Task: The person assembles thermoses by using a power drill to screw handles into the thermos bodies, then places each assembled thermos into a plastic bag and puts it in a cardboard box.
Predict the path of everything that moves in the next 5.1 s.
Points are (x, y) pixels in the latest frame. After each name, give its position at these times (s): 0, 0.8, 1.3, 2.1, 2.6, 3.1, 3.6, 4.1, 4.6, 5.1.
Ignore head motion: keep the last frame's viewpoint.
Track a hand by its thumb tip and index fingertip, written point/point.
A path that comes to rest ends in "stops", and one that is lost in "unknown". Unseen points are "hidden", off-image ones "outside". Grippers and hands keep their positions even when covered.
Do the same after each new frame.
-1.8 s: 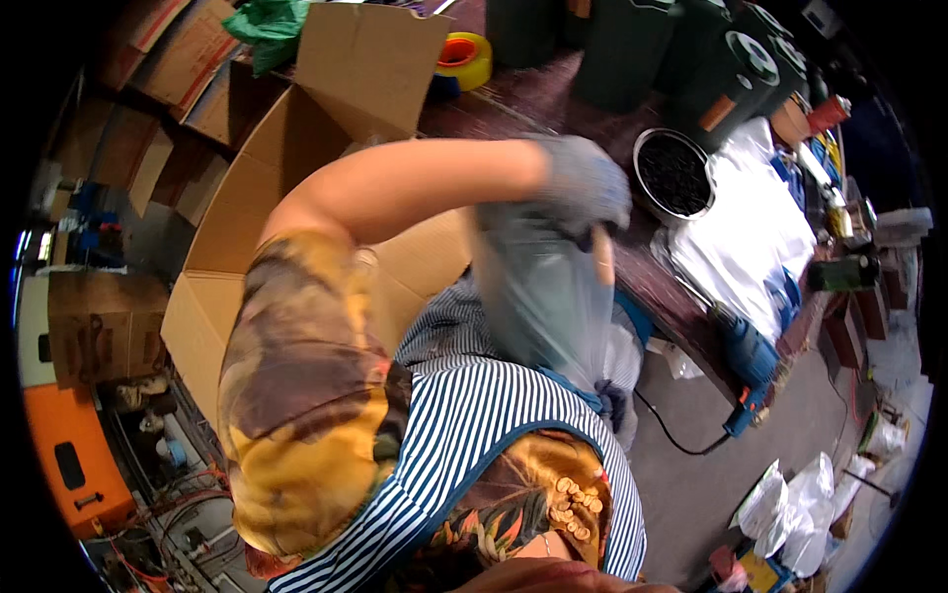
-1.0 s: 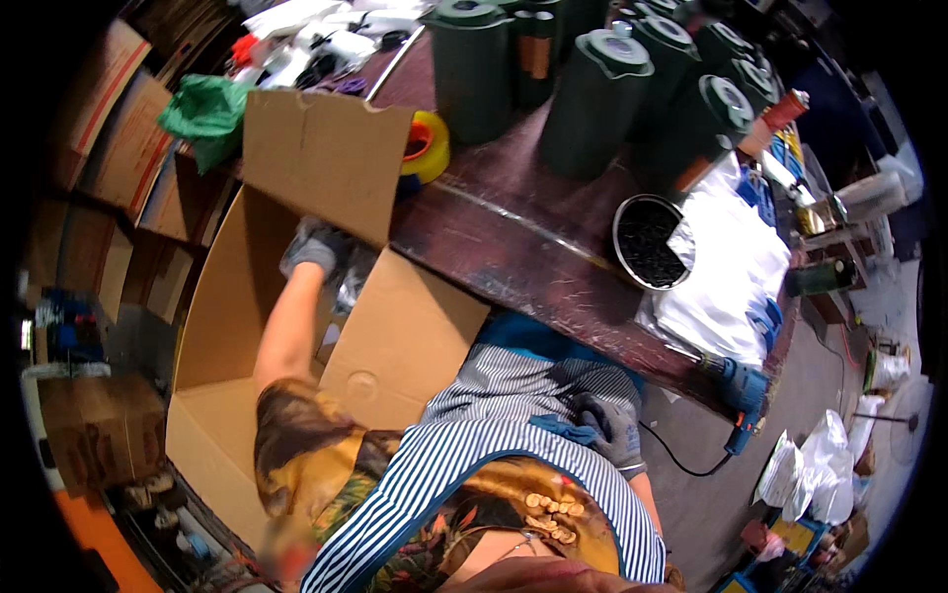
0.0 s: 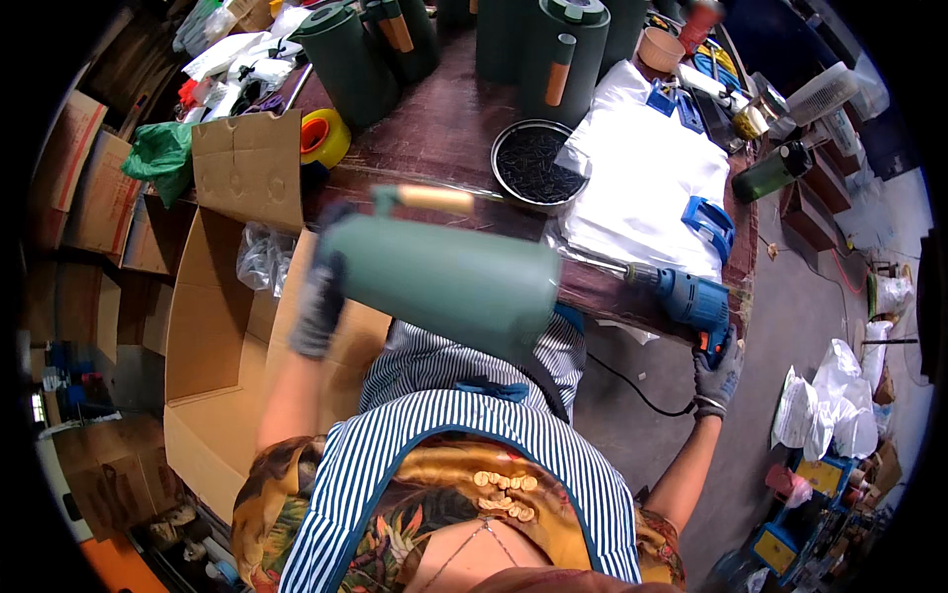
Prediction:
green thermos with wooden handle: (444, 282) (486, 322) (486, 322) (486, 322) (486, 322) (486, 322) (485, 327) (475, 303) (476, 295) (472, 334)
blue power drill: (692, 299) (640, 311) (640, 309) (626, 304) (625, 307) (627, 302) (658, 335) (628, 306) (622, 310) (686, 301)
small black screw: hidden hidden hidden (496, 224) (498, 229) (501, 230) (517, 281) hidden hidden hidden
left hand: (339, 254)/(334, 207) (526, 163)/(508, 152) (524, 163)/(524, 140) (488, 222)/(492, 220) (493, 227)/(494, 224) (492, 218)/(487, 192) (471, 268)/(489, 247) (457, 201)/(475, 204) (457, 215)/(473, 224) (464, 291)/(462, 268)
right hand: (696, 351)/(733, 325) (639, 371)/(683, 345) (639, 368)/(682, 345) (626, 369)/(662, 344) (624, 370)/(659, 347) (670, 341)/(638, 341) (704, 360)/(672, 367) (680, 319)/(644, 336) (664, 323)/(633, 332) (712, 324)/(721, 307)

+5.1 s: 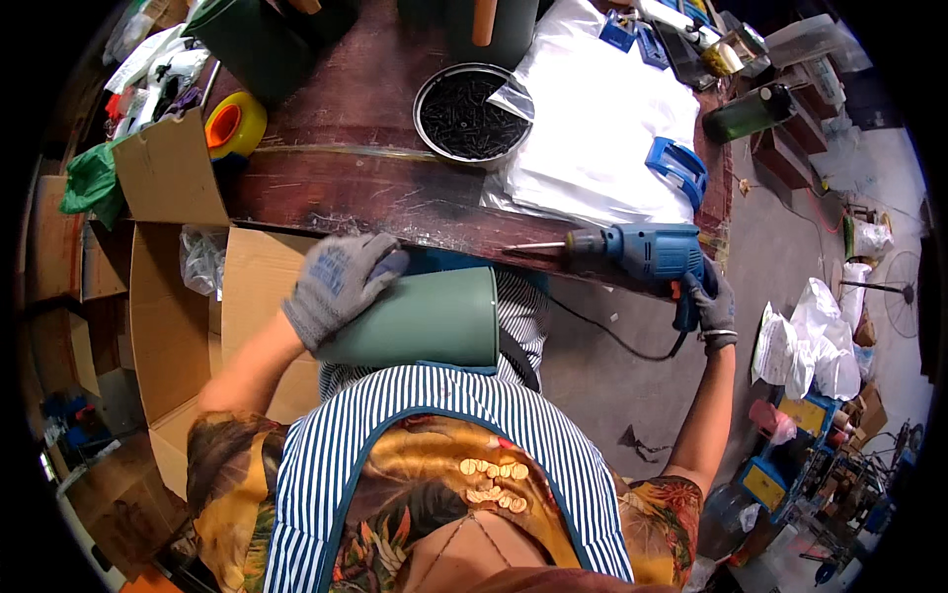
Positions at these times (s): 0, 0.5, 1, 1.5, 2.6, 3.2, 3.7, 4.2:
green thermos with wooden handle: (412, 319) (432, 261) (432, 261) (432, 261) (176, 326) (180, 270) (168, 265) (168, 265)
green thermos with wooden handle: (252, 44) (252, 44) (252, 44) (252, 44) (252, 44) (252, 44) (235, 56) (412, 277)
blue power drill: (655, 251) (673, 246) (673, 246) (673, 246) (673, 246) (673, 246) (673, 246) (660, 235)
clear plastic bag: hidden (602, 116) (580, 107) (420, 145) (179, 314) (179, 270) (168, 265) (168, 265)
left hand: (398, 271)/(393, 245) (524, 332)/(561, 321) (576, 103)/(567, 95) (349, 189)/(356, 169) (133, 369)/(114, 329) (191, 239)/(187, 230) (242, 13)/outside (320, 254)/(306, 216)
right hand: (685, 276)/(694, 257) (563, 133)/(589, 115) (606, 100)/(605, 100) (552, 284)/(535, 256) (534, 321)/(528, 303) (521, 319)/(518, 299) (541, 291)/(541, 259) (670, 294)/(711, 270)

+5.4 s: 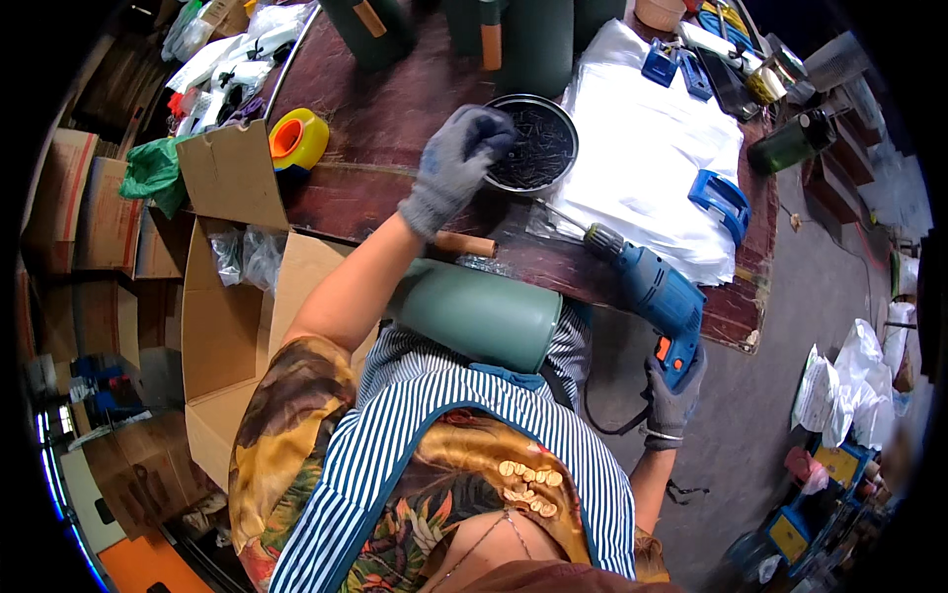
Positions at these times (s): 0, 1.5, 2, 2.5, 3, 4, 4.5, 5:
green thermos with wooden handle: (474, 313) (474, 313) (474, 323) (460, 305) (458, 307) (482, 293) stops
blue power drill: (661, 291) (624, 284) (664, 322) (631, 293) (625, 293) (725, 292) stops
clear plastic bag: hidden hidden hidden hidden hidden (643, 158) (620, 176) (515, 179)
small black screw: hidden (483, 199) (520, 263) hidden hidden hidden hidden hidden
left hand: (500, 141)/(503, 130) (472, 193)/(470, 188) (452, 265)/(470, 235) (431, 202)/(453, 197) (450, 222)/(463, 208) (568, 334)/(623, 322) (610, 148)/(608, 125) (437, 164)/(440, 142)
right hand: (652, 361)/(696, 341) (667, 332)/(633, 325) (709, 354)/(673, 360) (685, 309)/(646, 329) (665, 324)/(638, 324) (618, 181)/(640, 170) (646, 121)/(636, 116) (639, 258)/(600, 243)

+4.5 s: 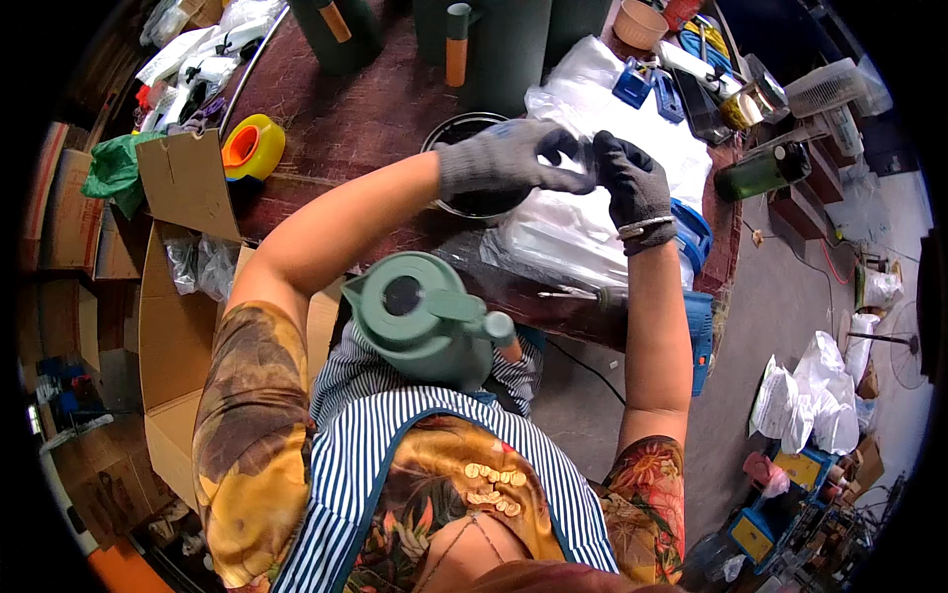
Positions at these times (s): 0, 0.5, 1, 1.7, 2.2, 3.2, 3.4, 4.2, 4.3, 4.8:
green thermos with wooden handle: (425, 322) (425, 322) (425, 322) (469, 341) (155, 372) hidden hidden hidden hidden hidden
green thermos with wooden handle: (496, 53) (496, 53) (496, 53) (496, 53) (496, 53) (485, 32) (450, 37) (423, 338) stops
blue power drill: (693, 323) (693, 323) (693, 323) (693, 323) (693, 323) (693, 323) (693, 323) (613, 323) stops
clear plastic bag: (578, 200) (465, 211) (459, 241) (468, 342) (170, 353) hidden hidden hidden hidden hidden
left hand: (569, 174)/(569, 148) (388, 188)/(392, 163) (388, 336)/(394, 318) (528, 310)/(535, 270) (148, 373)/(136, 343) (443, 52)/(485, 54) (395, 37)/(445, 21) (439, 219)/(442, 184) (474, 180)/(464, 151) (473, 159)/(462, 144)
right hand: (610, 144)/(600, 138) (589, 303)/(549, 282) (528, 359)/(534, 347) (518, 434)/(516, 421) (510, 350)/(500, 335) (528, 382)/(525, 361) (628, 372)/(631, 356) (613, 385)/(662, 359) stops

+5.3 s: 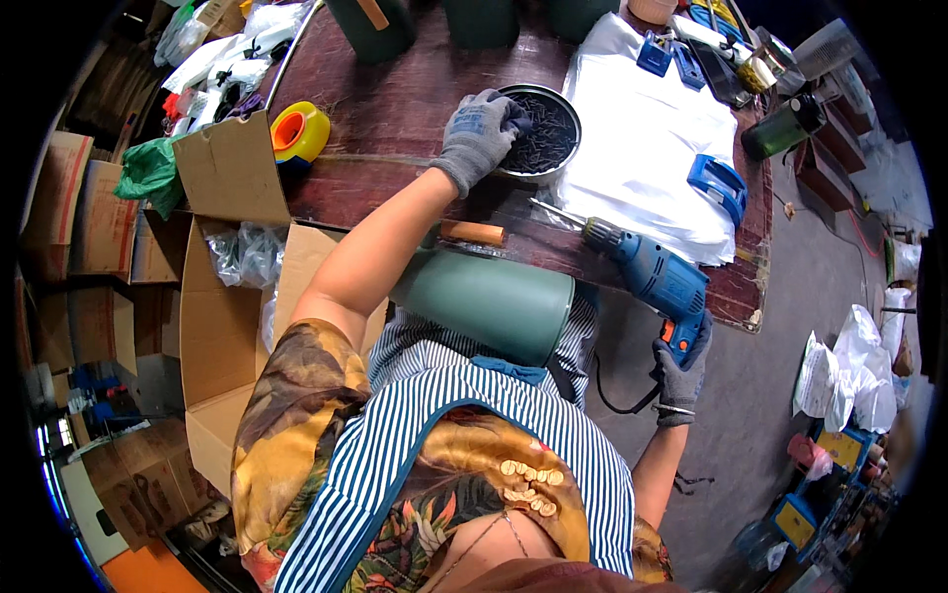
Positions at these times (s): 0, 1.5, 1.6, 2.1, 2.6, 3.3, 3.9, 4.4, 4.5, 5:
green thermos with wooden handle: (483, 302) (483, 302) (483, 302) (483, 302) (483, 302) (482, 301) (469, 269) (471, 318) (468, 326) (547, 257)
blue power drill: (662, 277) (626, 273) (626, 273) (627, 271) (635, 279) (652, 288) (641, 284) (700, 280) (715, 273) (720, 268)
left hand: (522, 127)/(513, 115) (468, 181)/(472, 192) (471, 182)/(475, 195) (475, 181)/(476, 192) (457, 180)/(452, 158) (469, 239)/(480, 207) (444, 194)/(466, 203) (464, 283)/(456, 261) (466, 277)/(453, 255) (567, 263)/(615, 236)
right hand: (657, 344)/(703, 315) (629, 348)/(670, 314) (629, 348)/(670, 315) (631, 346)/(666, 314) (682, 320)/(647, 320) (704, 307)/(669, 321) (690, 291)/(651, 311) (726, 307)/(734, 288) (741, 301)/(753, 278) (636, 179)/(651, 170)

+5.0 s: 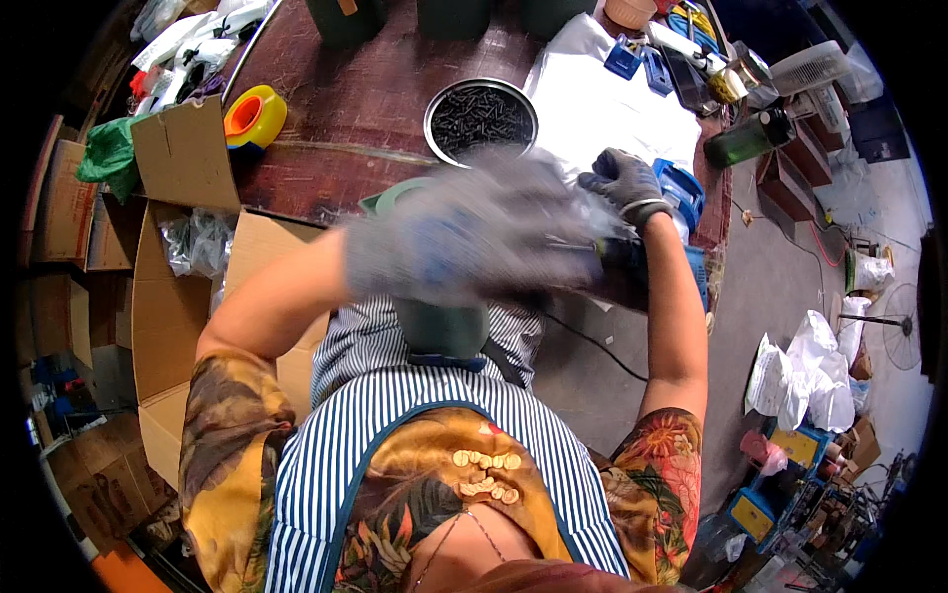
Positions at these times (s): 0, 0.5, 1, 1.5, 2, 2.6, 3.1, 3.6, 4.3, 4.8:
green thermos with wooden handle: (437, 289) (437, 289) (437, 289) (508, 285) (389, 267) (278, 312) (196, 316) (203, 298) stops
green thermos with wooden handle: (347, 19) (347, 19) (347, 19) (347, 19) (347, 19) (347, 19) (347, 19) (347, 19) (316, 223) (429, 299)
blue power drill: (690, 276) (690, 276) (690, 276) (690, 276) (690, 276) (690, 276) (690, 276) (690, 276) (668, 266) (607, 266)
clear plastic bag: (595, 163) (588, 147) (599, 125) (530, 229) (378, 263) (261, 322) (198, 319) (203, 298) stops
left hand: (511, 262)/(562, 236) (512, 117)/(515, 111) (544, 58)/(540, 54) (458, 310)/(474, 291) (323, 329)/(331, 304) (223, 286)/(225, 233) (200, 303)/(198, 282) (191, 129)/(186, 102) (267, 157)/(286, 112) (423, 196)/(432, 154)
right hand: (588, 176)/(604, 168) (633, 123)/(623, 110) (680, 146)/(660, 157) (576, 298)/(585, 287) (497, 374)/(499, 360) (389, 354)/(384, 276) (404, 325)/(398, 285) (417, 321)/(416, 276) (681, 311)/(716, 284) (612, 334)/(661, 298)

